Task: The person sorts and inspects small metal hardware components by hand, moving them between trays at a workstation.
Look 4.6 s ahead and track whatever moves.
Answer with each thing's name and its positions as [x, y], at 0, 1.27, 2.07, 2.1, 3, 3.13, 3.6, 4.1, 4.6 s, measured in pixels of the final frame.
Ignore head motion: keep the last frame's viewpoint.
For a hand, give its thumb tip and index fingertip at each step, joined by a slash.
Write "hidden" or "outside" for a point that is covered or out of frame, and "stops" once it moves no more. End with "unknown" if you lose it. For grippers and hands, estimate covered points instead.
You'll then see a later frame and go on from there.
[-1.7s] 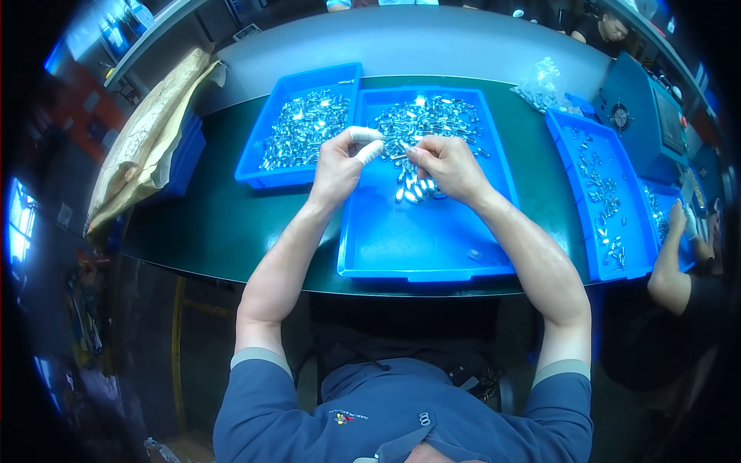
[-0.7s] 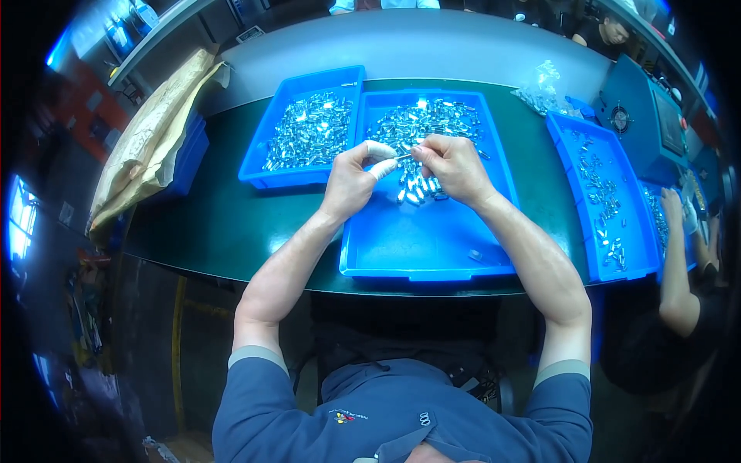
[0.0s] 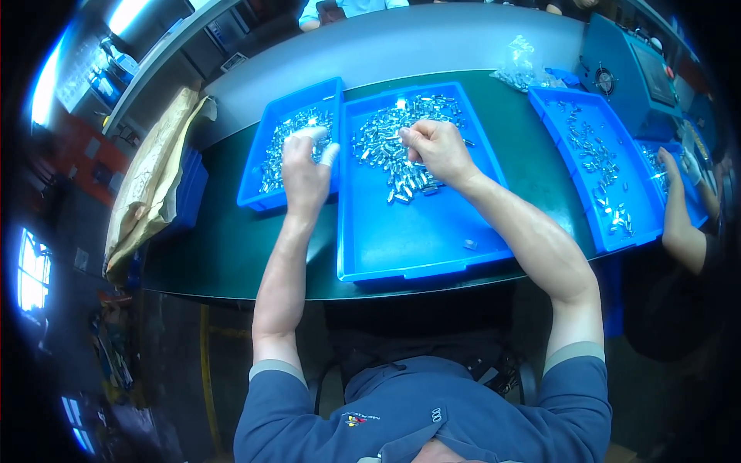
thin metal pin tool: [393, 137] [382, 169] [389, 145] [389, 146] [380, 159] [381, 157] [381, 160] [388, 145] [398, 153]
left hand: [333, 143]/[325, 135] [374, 179]/[372, 170] [397, 205]/[387, 195] [396, 204]/[387, 195] [364, 163]/[364, 156] [368, 167]/[368, 159] [371, 170]/[370, 163] [382, 182]/[374, 172] [382, 173]/[378, 165]
right hand: [400, 130]/[406, 147] [388, 158]/[397, 171] [397, 137]/[403, 153] [396, 138]/[403, 154] [386, 149]/[394, 162] [387, 147]/[393, 162] [386, 152]/[395, 168] [395, 138]/[402, 153] [402, 144]/[414, 156]

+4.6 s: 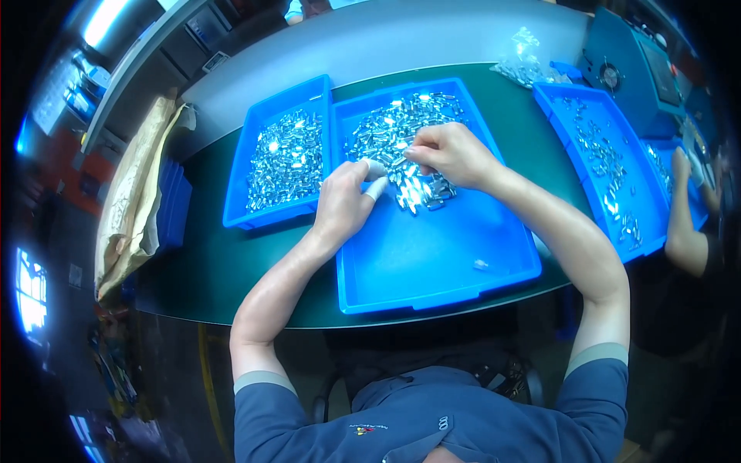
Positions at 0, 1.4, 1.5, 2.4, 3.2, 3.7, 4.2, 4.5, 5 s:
thin metal pin tool: [401, 161] [400, 177] [400, 176] [408, 164] [395, 189] [443, 97] [451, 93] [426, 117] [407, 160]
left hand: [383, 183]/[378, 174] [388, 194]/[386, 184] [388, 193]/[386, 182] [383, 215]/[386, 204] [389, 201]/[386, 191] [330, 153]/[323, 141] [437, 194]/[444, 182] [411, 180]/[414, 167] [399, 175]/[398, 160]
right hand: [405, 151]/[419, 163] [407, 170]/[416, 171] [406, 169]/[415, 172] [416, 155]/[426, 167] [400, 181]/[411, 181] [451, 95]/[445, 116] [464, 90]/[455, 107] [435, 112]/[435, 129] [415, 152]/[421, 164]

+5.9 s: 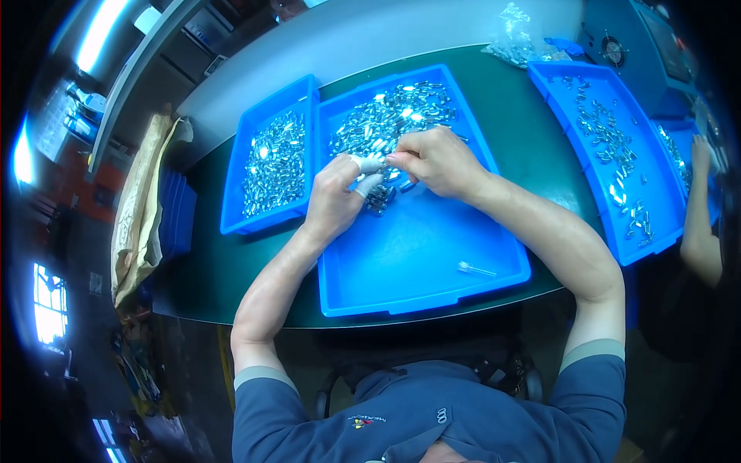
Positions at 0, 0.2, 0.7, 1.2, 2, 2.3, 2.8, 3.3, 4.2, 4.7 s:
thin metal pin tool: [387, 162] [385, 145] [393, 130] [390, 142] [392, 152] [391, 153] [390, 137] [392, 143] [381, 164] [381, 172]
small shiny metal sleeve: [382, 169] [351, 164] hidden hidden hidden hidden hidden hidden hidden hidden
small shiny metal sleeve: hidden hidden hidden [370, 144] [384, 156] [382, 157] hidden hidden hidden hidden
left hand: [380, 180]/[378, 166] [346, 168]/[343, 156] [408, 193]/[413, 179] [366, 148]/[363, 138] [382, 164]/[383, 152] [378, 165]/[379, 153] [296, 148]/[293, 132] [368, 235]/[367, 222] [364, 172]/[364, 161] [372, 184]/[375, 174]
right hand: [389, 158]/[402, 165] [393, 138]/[404, 150] [402, 120]/[409, 135] [397, 135]/[406, 147] [397, 143]/[407, 155] [395, 143]/[407, 158] [396, 130]/[404, 151] [396, 135]/[406, 153] [388, 153]/[397, 165] [386, 162]/[401, 172]

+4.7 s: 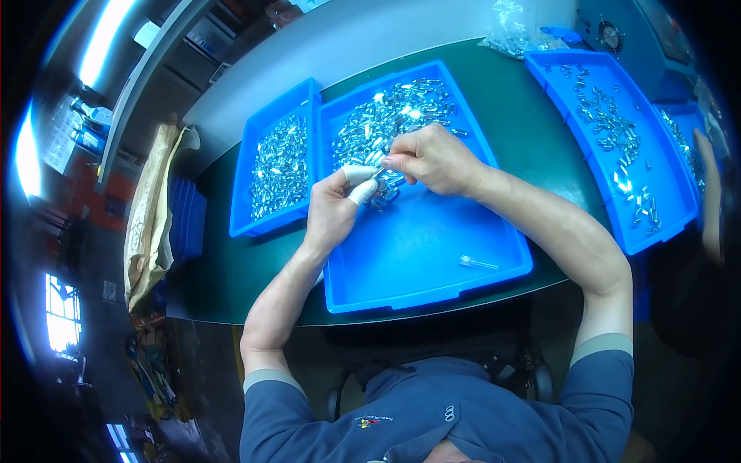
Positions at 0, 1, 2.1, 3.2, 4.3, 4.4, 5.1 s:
thin metal pin tool: [381, 170] [382, 169] [376, 163] [376, 183] [376, 156] [380, 168] [372, 191]
left hand: [373, 183]/[376, 173] [371, 212]/[366, 204] [305, 169]/[302, 157] [372, 201]/[367, 190] [368, 212]/[366, 199] [369, 212]/[367, 201] [369, 204]/[364, 194]
right hand: [385, 160]/[401, 170] [385, 156]/[400, 167] [381, 154]/[395, 166] [384, 178]/[395, 180] [383, 150]/[400, 165] [385, 160]/[400, 169] [376, 185]/[394, 183]

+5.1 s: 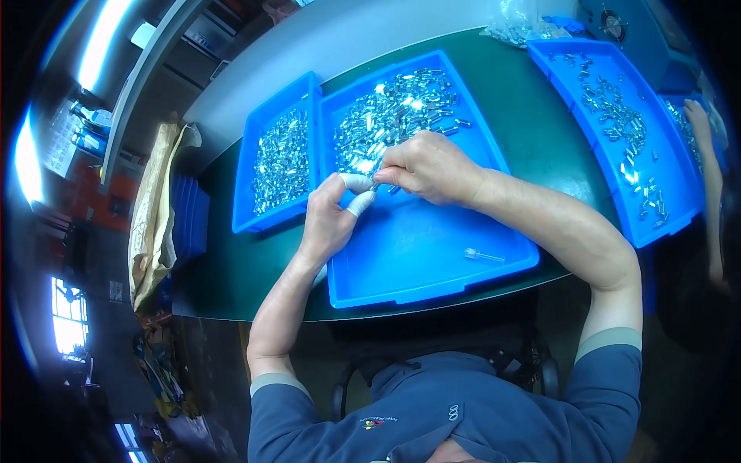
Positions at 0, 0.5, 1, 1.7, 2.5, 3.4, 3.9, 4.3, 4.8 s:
thin metal pin tool: [375, 183] [371, 160] [378, 144] [388, 158] [387, 164] [390, 166] [388, 163] [383, 165] [381, 139]
small shiny metal sleeve: [373, 189] [353, 178] hidden hidden hidden hidden hidden hidden hidden
small shiny metal sleeve: hidden hidden hidden hidden hidden [382, 173] [380, 169] [378, 171] [354, 147]
left hand: [372, 196]/[367, 187] [344, 180]/[338, 171] [390, 197]/[385, 187] [382, 178]/[376, 169] [377, 178]/[371, 171] [380, 185]/[377, 173] [376, 177]/[373, 166] [376, 180]/[373, 170] [345, 156]/[341, 147]
right hand: [379, 177]/[398, 175] [378, 157]/[395, 164] [383, 136]/[400, 150] [394, 151]/[408, 159] [394, 155]/[405, 161] [397, 158]/[407, 162] [392, 156]/[407, 163] [388, 157]/[405, 164] [388, 129]/[402, 153]

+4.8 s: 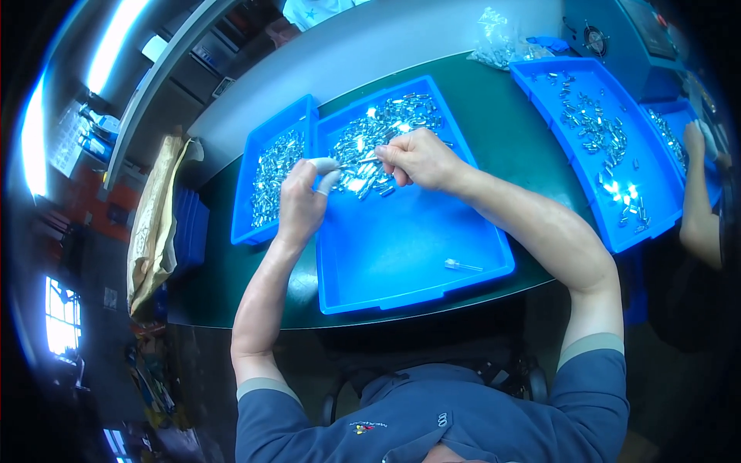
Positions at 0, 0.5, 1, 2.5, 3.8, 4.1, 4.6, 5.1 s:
thin metal pin tool: [368, 160] [380, 142] [375, 155] [378, 147] [371, 172] [370, 173] [376, 153] [375, 175]
left hand: [336, 175]/[333, 167] [364, 195]/[361, 180] [381, 207]/[375, 197] [375, 202]/[380, 184] [362, 181]/[364, 171] [361, 183]/[365, 175] [336, 181]/[331, 168] [364, 191]/[360, 182]
right hand: [375, 151]/[388, 173] [385, 134]/[393, 157] [380, 150]/[392, 165] [385, 140]/[392, 155] [375, 163]/[387, 170] [374, 164]/[388, 176] [381, 147]/[390, 161] [380, 163]/[394, 174]

